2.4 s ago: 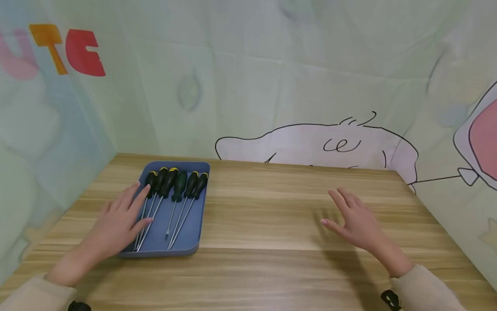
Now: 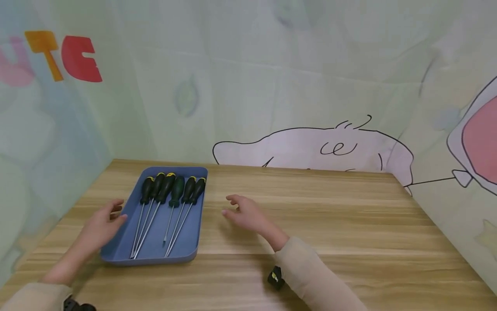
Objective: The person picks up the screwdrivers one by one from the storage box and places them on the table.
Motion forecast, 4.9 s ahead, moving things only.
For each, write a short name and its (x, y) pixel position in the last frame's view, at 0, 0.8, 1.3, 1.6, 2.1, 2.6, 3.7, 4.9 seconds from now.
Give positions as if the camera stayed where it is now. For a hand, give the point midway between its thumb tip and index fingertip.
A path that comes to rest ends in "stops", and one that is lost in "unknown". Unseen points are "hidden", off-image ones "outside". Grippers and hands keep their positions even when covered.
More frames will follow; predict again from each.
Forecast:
blue plastic storage tray: (162, 215) (163, 216) (162, 215) (166, 215) (182, 219) (207, 220) (254, 219) (267, 219)
left hand: (118, 206) (119, 208) (118, 209) (121, 210) (137, 215) (163, 218) (211, 215) (224, 216)
right hand: (216, 203) (192, 216) (191, 216) (195, 216) (212, 216) (236, 218) (279, 220) (291, 221)

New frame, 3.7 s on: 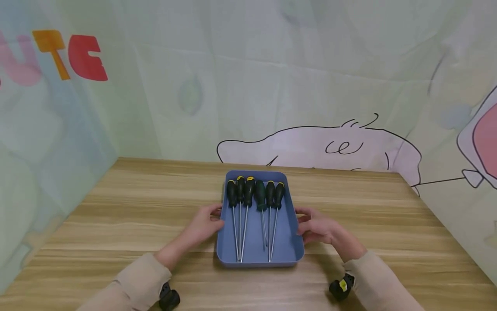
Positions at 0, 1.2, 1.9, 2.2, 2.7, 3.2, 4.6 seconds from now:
blue plastic storage tray: (259, 218) (272, 218) stops
left hand: (216, 214) (228, 215) stops
right hand: (283, 220) (295, 221) (295, 220) (298, 216) (302, 210) (301, 203) (280, 192)

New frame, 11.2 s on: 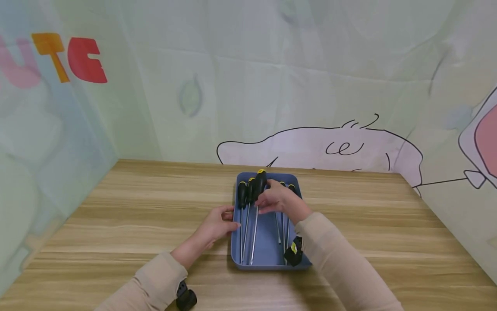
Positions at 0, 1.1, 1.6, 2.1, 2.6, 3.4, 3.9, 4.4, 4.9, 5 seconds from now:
large black and yellow screwdriver: (258, 199) (267, 196) (271, 195) (280, 194) (288, 193) (300, 194) (307, 198) (310, 201) (314, 204) (315, 205)
right hand: (252, 190) (258, 187) (263, 186) (272, 186) (279, 186) (292, 187) (297, 188) (300, 193) (305, 196) (306, 197)

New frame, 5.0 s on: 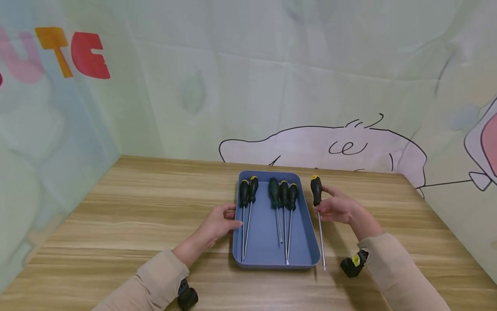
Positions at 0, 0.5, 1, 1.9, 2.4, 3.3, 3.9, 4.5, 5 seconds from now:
right hand: (309, 196) (311, 200) (311, 200) (309, 200) (308, 202) (312, 200) (314, 195) (309, 188) (303, 185)

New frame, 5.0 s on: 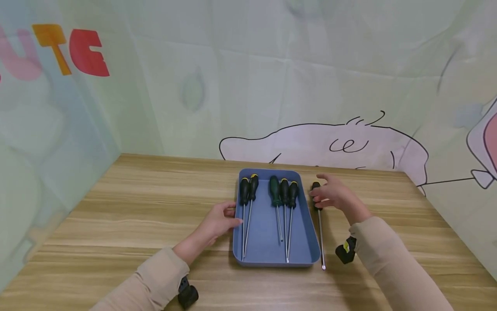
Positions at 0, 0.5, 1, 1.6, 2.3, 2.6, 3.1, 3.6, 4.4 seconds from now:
right hand: (303, 183) (295, 180) (286, 180) (279, 180) (271, 181) (268, 182) (262, 184) (254, 186) (249, 188)

